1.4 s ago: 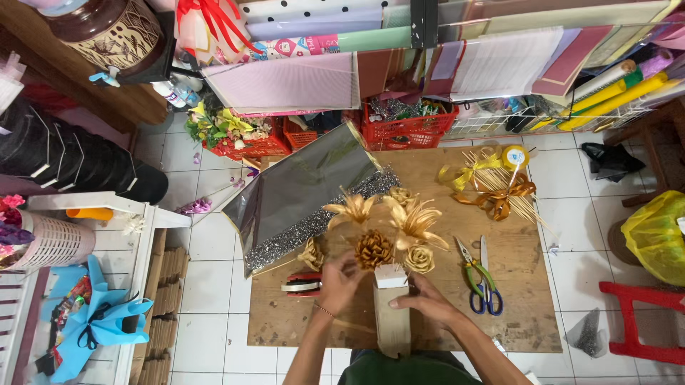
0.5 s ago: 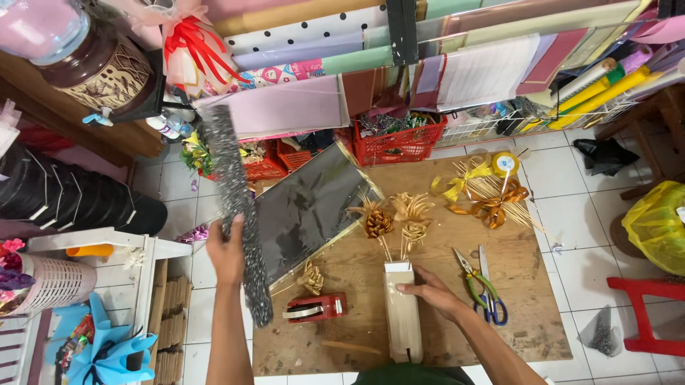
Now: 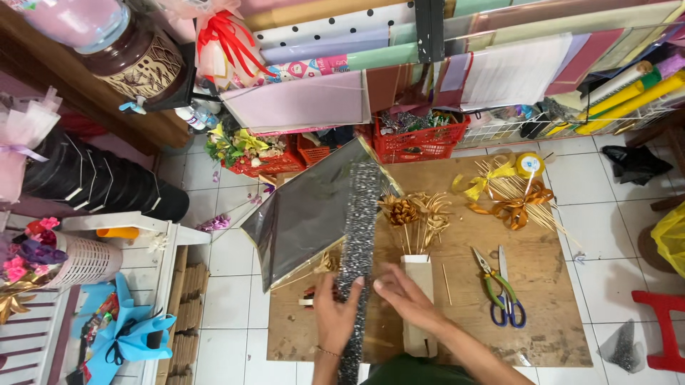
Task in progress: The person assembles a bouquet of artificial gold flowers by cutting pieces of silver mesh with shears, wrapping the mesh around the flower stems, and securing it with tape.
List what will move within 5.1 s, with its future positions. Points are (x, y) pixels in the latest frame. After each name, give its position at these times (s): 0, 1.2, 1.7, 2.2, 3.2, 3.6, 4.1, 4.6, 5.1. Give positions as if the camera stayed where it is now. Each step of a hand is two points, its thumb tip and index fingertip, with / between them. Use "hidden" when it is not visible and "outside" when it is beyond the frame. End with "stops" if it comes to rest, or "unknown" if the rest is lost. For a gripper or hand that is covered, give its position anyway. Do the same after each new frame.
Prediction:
roll of silver speckled mesh: (358, 262) (365, 289) (367, 291) (359, 293) (354, 297) (356, 280) (350, 263) (369, 255) (369, 255)
left hand: (360, 278)/(347, 273) (344, 293)/(337, 281) (342, 290)/(305, 284) (340, 301)/(326, 292) (355, 300)/(344, 288) (349, 284)/(309, 281) (328, 263)/(306, 258) (416, 349)/(428, 357) (400, 314)/(399, 309)
right hand: (376, 285)/(376, 267) (378, 281)/(367, 262) (429, 272)/(439, 260) (431, 274)/(439, 241) (376, 306)/(383, 272) (379, 290)/(397, 262) (363, 254)/(382, 239) (381, 246)/(397, 229) (424, 271)/(426, 260)

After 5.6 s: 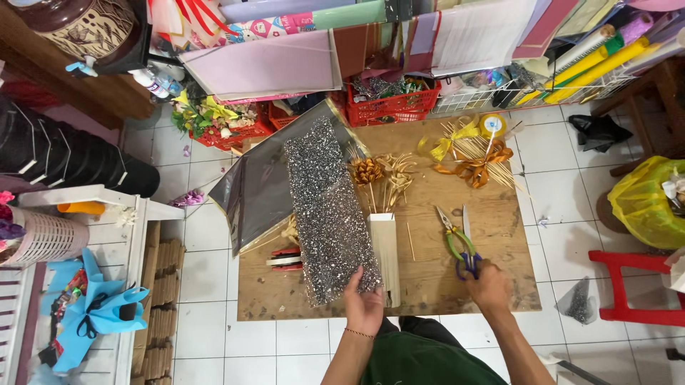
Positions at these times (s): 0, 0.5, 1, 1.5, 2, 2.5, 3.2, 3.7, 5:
roll of silver speckled mesh: (331, 212) (325, 214) (327, 214) (325, 217) (324, 217) (322, 218) (325, 218) (323, 221) (317, 221)
blue-handled shears: (468, 250) (483, 291) (408, 322) (420, 343) (407, 330) (405, 330) (399, 319) (397, 317) (361, 291)
left hand: (365, 270)/(357, 265) (360, 267)/(356, 262) (364, 268)/(362, 268) (360, 264)/(361, 263) (359, 266)/(358, 260) (352, 264)/(354, 270) (359, 273)/(361, 271) (358, 276)/(360, 280) (345, 282)/(348, 299)
right hand: (468, 274)/(480, 272) (482, 308)/(478, 314) (427, 315)/(403, 350) (447, 339)/(422, 379) (428, 323)/(403, 361) (428, 322)/(398, 361) (423, 315)/(391, 345) (423, 306)/(392, 348) (368, 278)/(353, 304)

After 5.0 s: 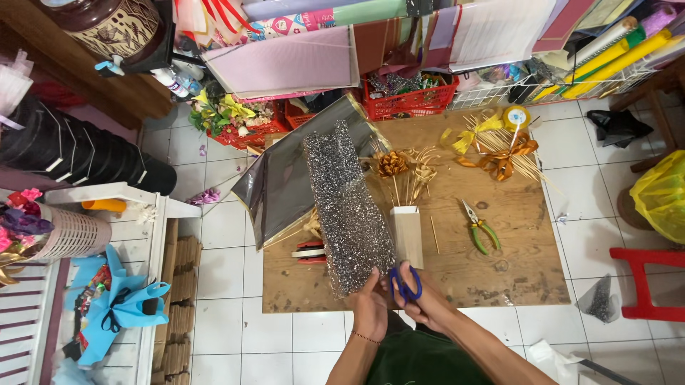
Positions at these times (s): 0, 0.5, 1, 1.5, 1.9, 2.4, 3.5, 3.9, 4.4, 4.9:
roll of silver speckled mesh: (348, 209) (331, 209) (332, 207) (326, 208) (321, 206) (328, 206) (335, 187) stops
blue-handled shears: (398, 273) (396, 265) (382, 240) (368, 206) (367, 191) (362, 166) (395, 168) (471, 253) (462, 229) (473, 252)
left hand: (375, 268)/(379, 285) (376, 278)/(377, 292) (374, 285)/(369, 291) (369, 290)/(371, 289) (367, 298)/(353, 318) (369, 301)/(363, 301) (365, 306)/(353, 333) (345, 213)/(328, 219) (330, 207)/(324, 222) (341, 244)/(332, 257)
right hand: (403, 262)/(386, 289) (398, 251)/(390, 276) (383, 232)/(386, 260) (368, 195)/(359, 202) (366, 183)/(358, 200) (363, 155)/(361, 182) (384, 177)/(397, 198) (462, 266)/(486, 274) (443, 251)/(452, 243) (373, 265)/(380, 227)

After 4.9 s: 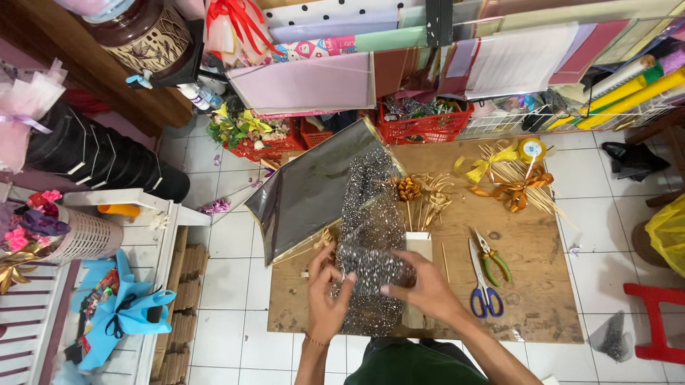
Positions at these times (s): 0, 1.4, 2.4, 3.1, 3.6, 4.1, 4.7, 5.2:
blue-handled shears: (483, 287) (483, 287) (481, 280) (480, 334) (467, 307) (463, 298) (482, 272) (501, 272)
piece of silver speckled mesh: (372, 269) (375, 253) (382, 254) (378, 251) (391, 250) (397, 254) (413, 271) (419, 266)
left hand: (353, 270)/(344, 282) (307, 266)/(316, 270) (410, 262)/(394, 283) (408, 258)/(402, 276) (419, 263)/(416, 290) (414, 267)/(417, 296) (425, 289)/(418, 318) (432, 282)/(385, 288)
right hand: (384, 293)/(392, 254) (419, 240)/(423, 240) (490, 303)/(493, 297) (509, 336)/(468, 368) (477, 302)/(452, 327) (481, 291)/(442, 323) (484, 269)/(460, 285) (480, 282)/(491, 301)

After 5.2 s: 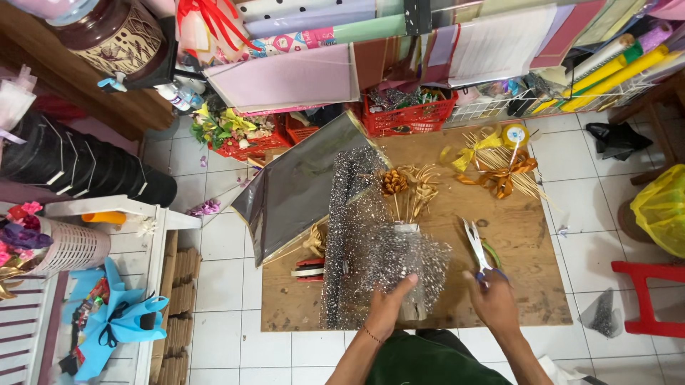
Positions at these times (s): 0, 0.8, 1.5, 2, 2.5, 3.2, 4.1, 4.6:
roll of silver speckled mesh: (342, 235) (342, 234) (301, 168) (313, 186) stops
blue-handled shears: (483, 264) (485, 250) stops
piece of silver speckled mesh: (405, 262) (426, 269) (422, 272) (422, 272) (414, 283) (444, 225) (419, 249) (410, 247)
left hand: (417, 278)/(373, 285) (343, 240)/(322, 229) (297, 187)/(285, 166) (313, 194)/(300, 183) (383, 260)/(385, 249) (320, 229)/(318, 233) (382, 252)/(365, 245) (386, 248)/(389, 258)
right hand: (466, 273)/(478, 291) (441, 270)/(470, 270) (439, 273)/(447, 271) (433, 272)/(440, 268) (419, 262)/(420, 233) (496, 237)/(480, 245) (467, 248)/(465, 267) (430, 294)/(406, 267)

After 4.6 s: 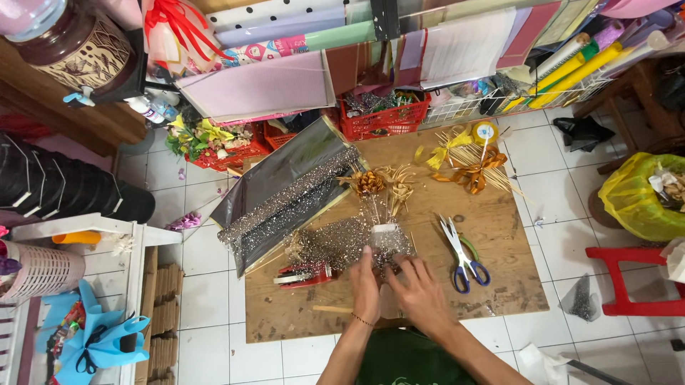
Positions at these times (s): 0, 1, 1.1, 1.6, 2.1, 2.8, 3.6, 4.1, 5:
piece of silver speckled mesh: (390, 246) (400, 251) (401, 239) (397, 248) (390, 252) (391, 249) (382, 241) (407, 227) (396, 213)
left hand: (366, 248)/(370, 258) (390, 242)/(362, 220) (378, 246)/(373, 244) (380, 267)/(382, 269) (382, 273)/(385, 273) (381, 269)/(385, 273) (380, 260)/(384, 266) (395, 248)/(398, 247) (387, 229)/(387, 228)
right hand: (412, 290)/(387, 265) (400, 271)/(417, 276) (394, 256)/(432, 259) (381, 262)/(401, 274) (385, 268)/(393, 280) (386, 265)/(386, 277) (391, 261)/(387, 254) (399, 243)/(403, 244) (392, 225)/(396, 224)

